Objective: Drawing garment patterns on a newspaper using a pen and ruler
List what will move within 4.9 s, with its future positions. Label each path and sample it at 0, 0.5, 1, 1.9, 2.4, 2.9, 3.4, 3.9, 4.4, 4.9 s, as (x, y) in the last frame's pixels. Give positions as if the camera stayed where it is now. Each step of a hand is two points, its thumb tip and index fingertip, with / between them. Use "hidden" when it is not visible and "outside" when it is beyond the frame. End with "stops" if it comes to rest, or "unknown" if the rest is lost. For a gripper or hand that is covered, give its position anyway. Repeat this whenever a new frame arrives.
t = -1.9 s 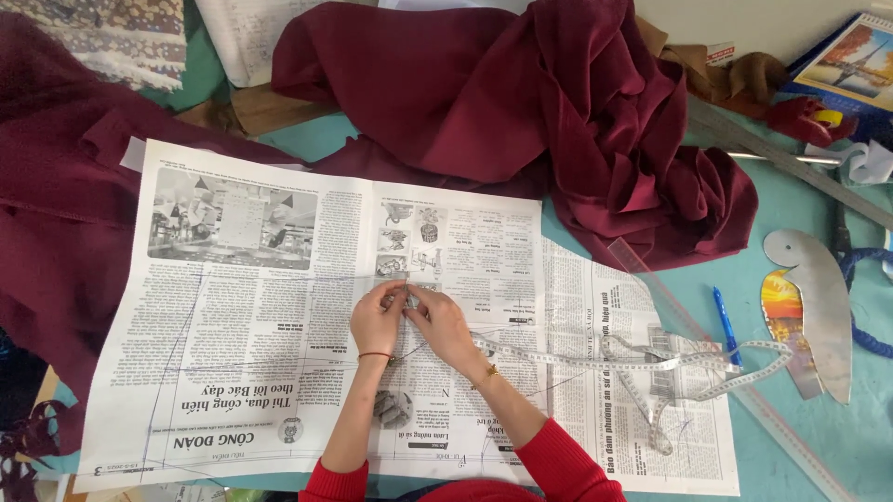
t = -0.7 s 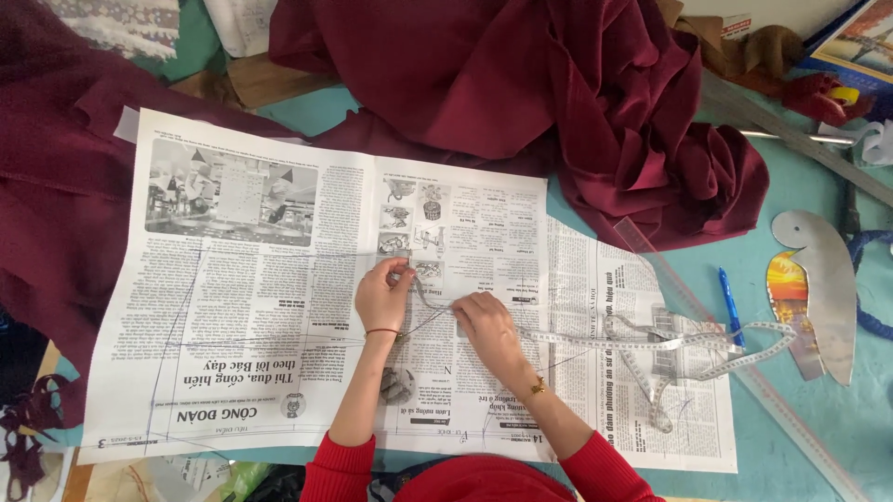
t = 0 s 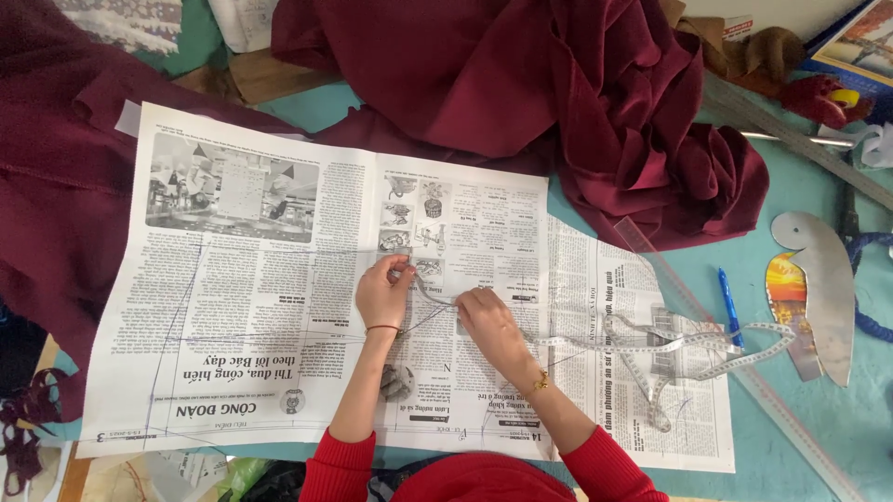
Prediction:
left hand: (415, 272)/(408, 262) (414, 272)/(408, 263) (409, 275)/(407, 263) (412, 274)/(408, 263) (411, 275)/(407, 264) (412, 274)/(407, 262) (433, 303)/(433, 300) (434, 299)/(432, 302) stops
right hand: (461, 310)/(458, 308) (422, 298)/(423, 288) (425, 293)/(419, 291) (431, 300)/(426, 288) (450, 303)/(447, 301) (450, 302)/(447, 302) (450, 307)/(447, 306) (459, 313)/(458, 312) (458, 315)/(457, 315) (463, 306)/(461, 304)

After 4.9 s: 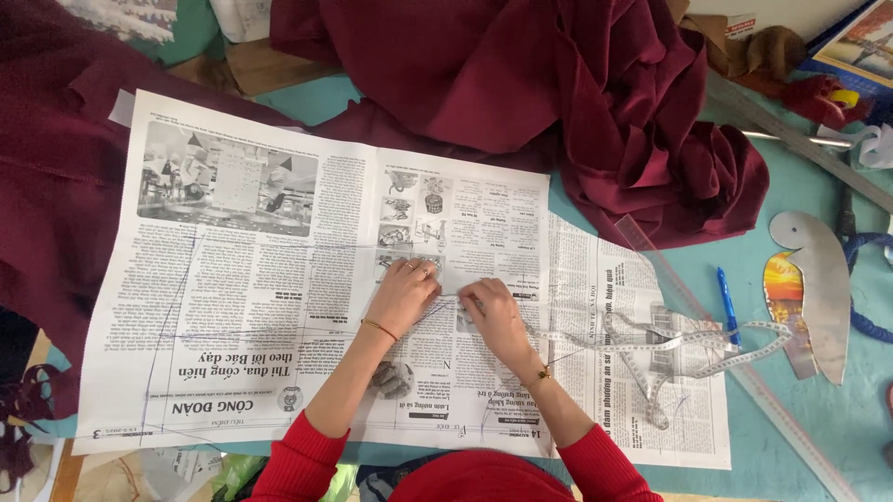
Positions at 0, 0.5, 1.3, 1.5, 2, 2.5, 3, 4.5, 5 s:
left hand: (436, 288)/(431, 292) (435, 289)/(430, 292) (404, 272)/(389, 251) (402, 267)/(392, 248) (403, 263)/(395, 247) (408, 263)/(398, 248) (407, 260)/(398, 245) (413, 259)/(400, 243) (415, 258)/(401, 243)
right hand: (463, 301)/(461, 299) (462, 302)/(460, 300) (420, 297)/(417, 287) (415, 301)/(411, 292) (415, 292)/(407, 274) (413, 291)/(406, 258) (410, 290)/(407, 253) (438, 302)/(437, 302) (446, 304)/(445, 302)

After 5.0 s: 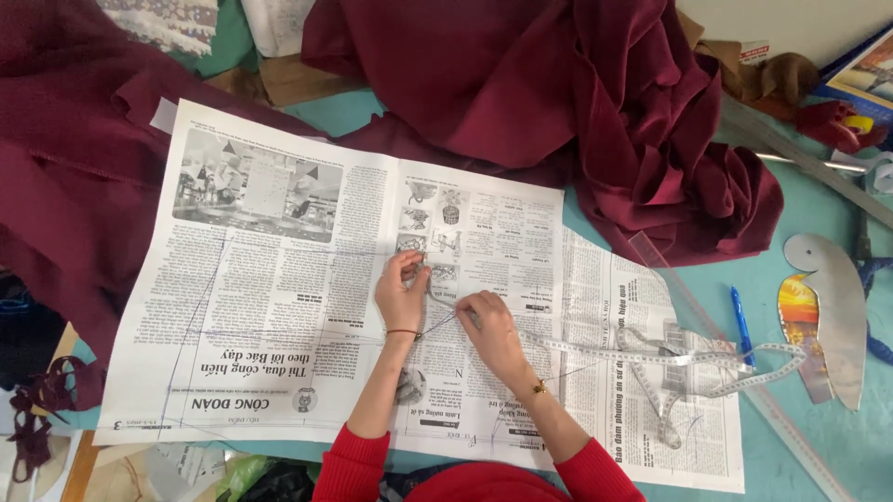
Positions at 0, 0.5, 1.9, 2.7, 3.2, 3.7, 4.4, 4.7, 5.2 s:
left hand: (429, 268)/(416, 253) (429, 268)/(417, 252) (428, 268)/(416, 253) (454, 304)/(448, 305) (457, 305)/(450, 306) (455, 301)/(451, 302) (450, 306)/(445, 306) stops
right hand: (457, 314)/(457, 312) (459, 314)/(459, 312) (464, 312)/(461, 311) (465, 313)/(463, 312) (470, 313)/(468, 309) stops

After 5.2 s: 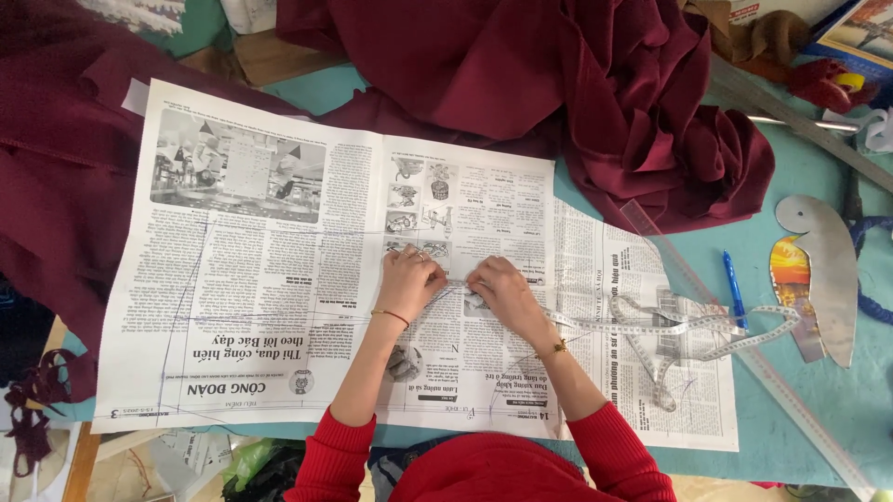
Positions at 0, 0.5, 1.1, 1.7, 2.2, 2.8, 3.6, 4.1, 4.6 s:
right hand: (473, 288)/(470, 286) (473, 289)/(472, 286) (475, 287)/(472, 283) (467, 294)/(468, 291) (464, 294)/(464, 290) (465, 292)/(464, 290) (465, 294)/(464, 286) (492, 289)/(492, 288) (492, 286)/(493, 288)

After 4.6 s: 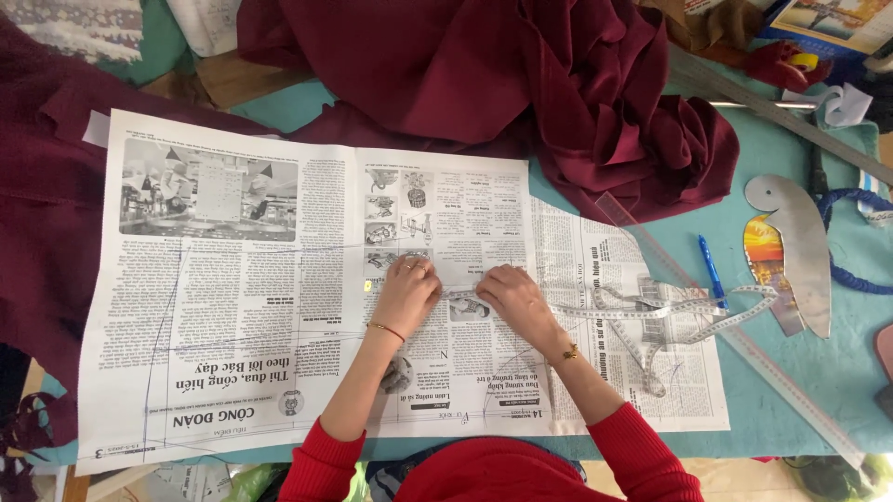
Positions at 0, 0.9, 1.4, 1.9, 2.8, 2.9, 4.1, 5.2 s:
white measuring tape: (586, 314) (621, 300) (617, 300) (616, 299) (614, 311) (616, 309) (642, 274) (631, 318)
left hand: (439, 291)/(433, 295) (466, 292)/(461, 294) (464, 293)/(459, 295) (464, 291)/(457, 292) (458, 289)/(453, 291) (457, 288)/(453, 291) (522, 299)/(518, 295) (507, 270)/(504, 259)
right hand: (477, 292)/(479, 294) (521, 280)/(525, 276) (520, 280)/(524, 276) (521, 277)/(525, 272) (516, 278)/(520, 272) (518, 279)/(520, 272) (651, 266)/(650, 252) (566, 323)/(557, 304)

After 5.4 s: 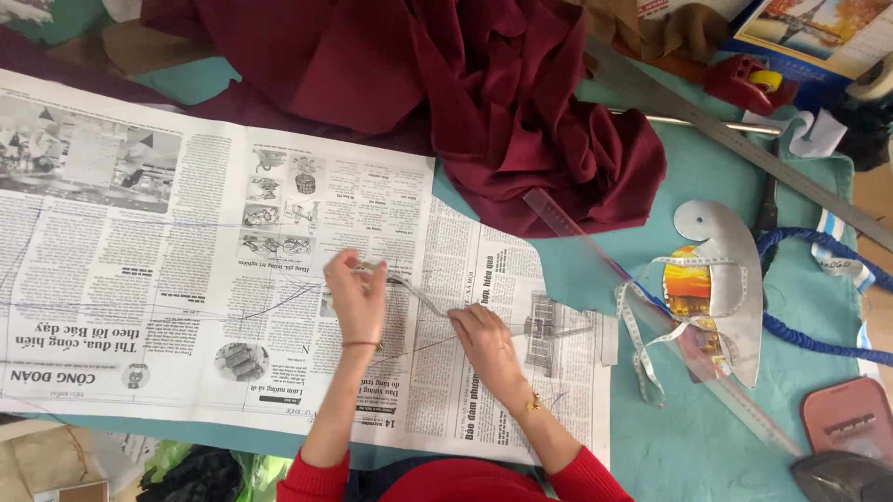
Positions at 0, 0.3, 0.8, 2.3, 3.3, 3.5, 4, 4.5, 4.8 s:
white measuring tape: (516, 332) (524, 328) (508, 375) (540, 384) stops
left hand: (381, 262)/(359, 253) (443, 300)/(441, 316) (405, 257)/(408, 262) (422, 274)/(422, 277) (420, 283)/(422, 278) stops
right hand: (454, 322)/(448, 319) (439, 314)/(435, 305) (491, 403)/(494, 383) (429, 305)/(430, 311) (427, 297)/(424, 283) stops

